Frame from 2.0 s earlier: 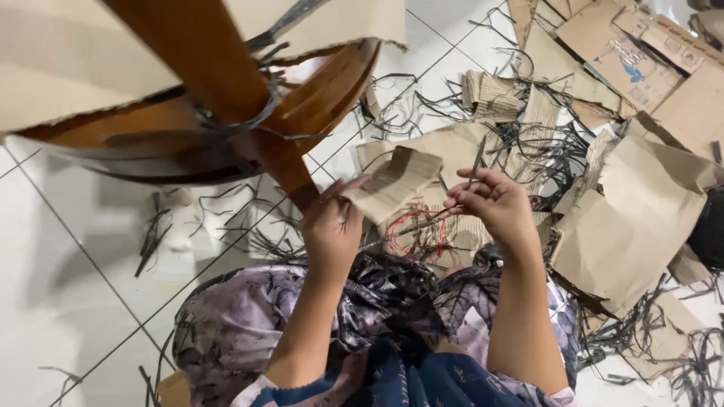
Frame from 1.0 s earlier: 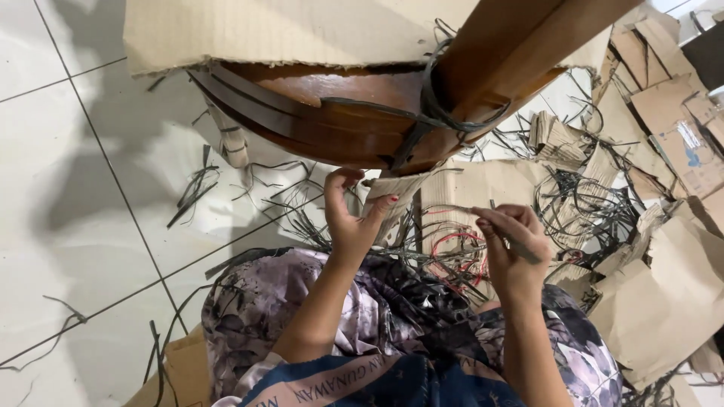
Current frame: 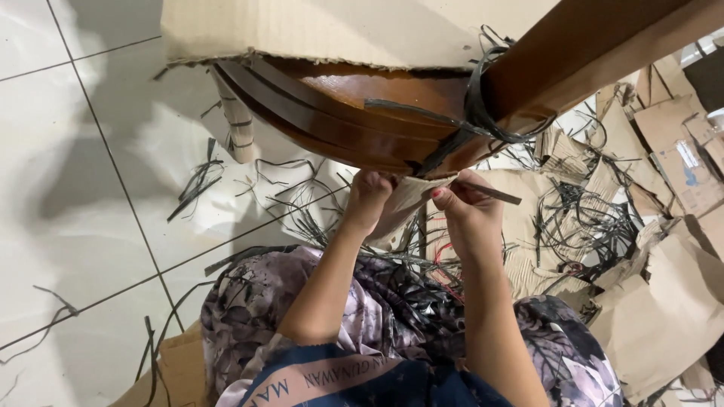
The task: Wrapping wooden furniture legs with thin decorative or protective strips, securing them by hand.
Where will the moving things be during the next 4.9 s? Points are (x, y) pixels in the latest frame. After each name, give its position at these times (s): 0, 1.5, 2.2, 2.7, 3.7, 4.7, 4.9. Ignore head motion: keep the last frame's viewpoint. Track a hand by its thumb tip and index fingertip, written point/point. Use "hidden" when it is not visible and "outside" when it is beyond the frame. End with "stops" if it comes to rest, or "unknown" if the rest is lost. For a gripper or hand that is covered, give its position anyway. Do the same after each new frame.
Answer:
small corrugated cardboard piece: (407, 201) (432, 185) (438, 183) stops
black plastic tie strip: (481, 190) (454, 196) (450, 200) (441, 195) (440, 204) (445, 212) (439, 213)
left hand: (385, 183)/(388, 189) (434, 205)/(448, 201) (438, 199)/(440, 206) (438, 206)/(429, 212) (423, 203)/(428, 215) (427, 217)/(433, 222) (426, 218)/(428, 224)
right hand: (427, 191)/(439, 175) (439, 219)/(433, 219) (439, 211)/(433, 214) (432, 203)/(431, 200) (448, 214)/(479, 189) (455, 207)/(463, 193) (454, 212)/(464, 191)

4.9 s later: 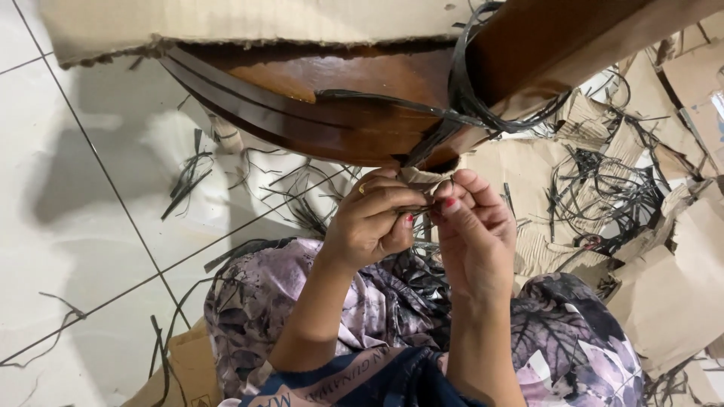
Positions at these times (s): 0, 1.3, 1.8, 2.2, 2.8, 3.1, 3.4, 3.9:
small corrugated cardboard piece: (424, 180) (401, 181) stops
black plastic tie strip: (432, 203) (413, 198) (414, 191) (411, 197) (405, 183) (408, 187) (415, 190) (422, 186)
left hand: (414, 213)/(420, 218) (382, 195)/(403, 189) (375, 196)/(392, 183) (375, 192)/(383, 166) (335, 183)/(349, 173) (413, 185)/(406, 179) (404, 175)/(398, 178) (395, 171)/(391, 180)
right hand: (449, 201)/(460, 176) (409, 209)/(442, 171) (428, 188)/(444, 183) (416, 207)/(417, 215) (422, 189)/(430, 200) (422, 187)/(429, 196) (399, 234)/(406, 241) (441, 192)/(448, 210)

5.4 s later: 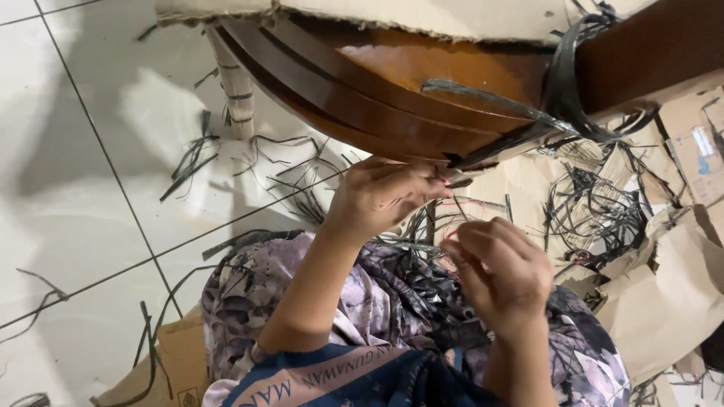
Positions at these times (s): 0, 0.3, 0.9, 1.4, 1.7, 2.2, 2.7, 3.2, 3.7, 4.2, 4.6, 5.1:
black plastic tie strip: (455, 200) (457, 197) (463, 188) (445, 182) (443, 180) (443, 184) (445, 181) (442, 183) (445, 184) (452, 181) stops
black plastic tie strip: hidden hidden hidden hidden hidden hidden hidden hidden hidden hidden (439, 253) (453, 244)
left hand: (445, 198)/(436, 192) (442, 198)/(449, 196) (426, 187)/(448, 188) (434, 195)/(425, 180) (437, 192)/(421, 187) (435, 187)/(409, 157) (440, 198)/(400, 134) (427, 193)/(391, 190) (416, 176)/(398, 152) (399, 265)/(416, 273) (421, 247)/(440, 236) (454, 239)/(457, 232)
right hand: (449, 241)/(456, 250) (419, 229)/(429, 237) (446, 189)/(471, 190) (457, 176)/(443, 188) (455, 179)/(447, 186) (454, 191)/(445, 194) (453, 188)/(447, 193) (454, 196)/(479, 199) (481, 181)/(506, 189) (504, 318)/(488, 307) (449, 296)/(448, 277) (455, 251)/(456, 246)

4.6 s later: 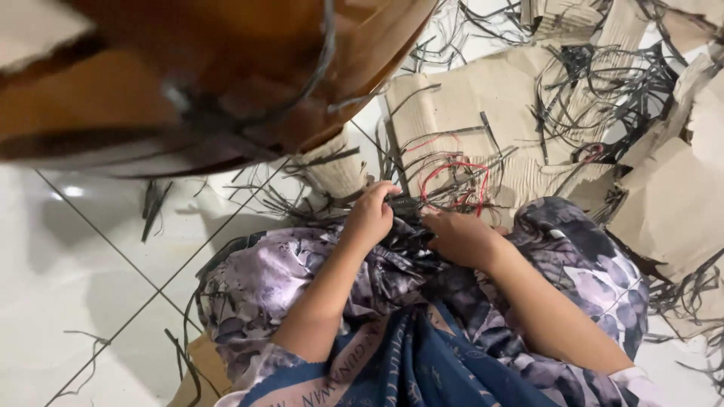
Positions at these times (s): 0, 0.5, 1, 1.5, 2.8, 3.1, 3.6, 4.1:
black plastic tie strip: (407, 207) (412, 195) (416, 194) (389, 210) (305, 158) (324, 177) (337, 191) (328, 184)
left hand: (383, 208)/(399, 191) (408, 192)/(410, 183) (407, 207)/(395, 194) (394, 209)/(393, 208) (291, 160)/(299, 158) (272, 189)/(290, 187) (329, 186)/(332, 181) (319, 184)/(324, 175)
right hand: (432, 246)/(428, 227) (418, 202)/(422, 194) (409, 183)/(413, 181) (413, 202)/(408, 194) (360, 132)/(361, 141) (363, 159)/(361, 161) (330, 205)/(326, 207) (334, 193)/(327, 199)

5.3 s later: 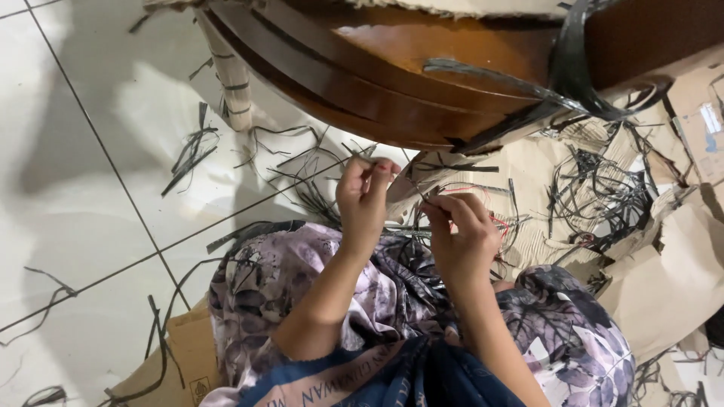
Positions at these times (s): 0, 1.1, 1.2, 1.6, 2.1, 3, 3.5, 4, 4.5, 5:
black plastic tie strip: (416, 192) (428, 200) (429, 200) (425, 197) (417, 181) (414, 177) (414, 179) (417, 183) (425, 177) (425, 177)
left hand: (389, 161)/(391, 172) (422, 179)/(420, 178) (421, 185)/(420, 180) (421, 186)/(421, 186) (414, 181)/(415, 182) (409, 182)/(365, 140) (408, 194)/(377, 151) (403, 177)/(382, 174) (382, 162)/(377, 153) (420, 217)/(408, 184)
right hand: (426, 201)/(430, 200) (437, 219)/(441, 225) (434, 217)/(439, 223) (424, 204)/(439, 201) (427, 183)/(416, 191) (428, 183)/(416, 185) (412, 192)/(418, 186) (429, 201)/(432, 201) (449, 221)/(452, 214) (467, 272)/(466, 266)

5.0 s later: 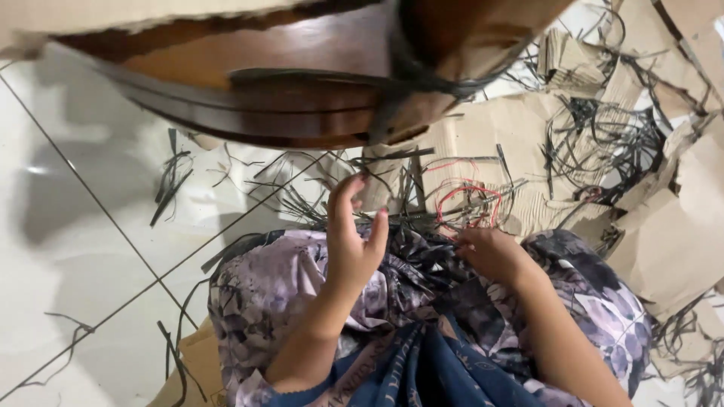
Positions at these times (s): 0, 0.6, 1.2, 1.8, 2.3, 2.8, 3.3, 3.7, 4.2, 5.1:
black plastic tie strip: hidden (404, 193) (402, 161) (388, 186) (378, 201) (393, 201) (379, 201) (384, 186) (377, 191) (377, 202)
left hand: (383, 211)/(363, 179) (414, 223)/(422, 215) (351, 185)/(342, 168) (347, 170)/(360, 144) (351, 207)/(347, 200) (369, 204)/(389, 203) (366, 202)/(378, 198) (365, 184)/(377, 177) (364, 189)/(360, 192) (377, 203)/(384, 198)
right hand: (460, 252)/(459, 246) (399, 183)/(413, 176) (428, 151)/(420, 152) (413, 163)/(408, 175) (402, 178)/(400, 176) (385, 218)/(381, 215) (379, 204)/(377, 197) (383, 197)/(371, 200) (390, 202)/(388, 203) (381, 205)/(377, 210)

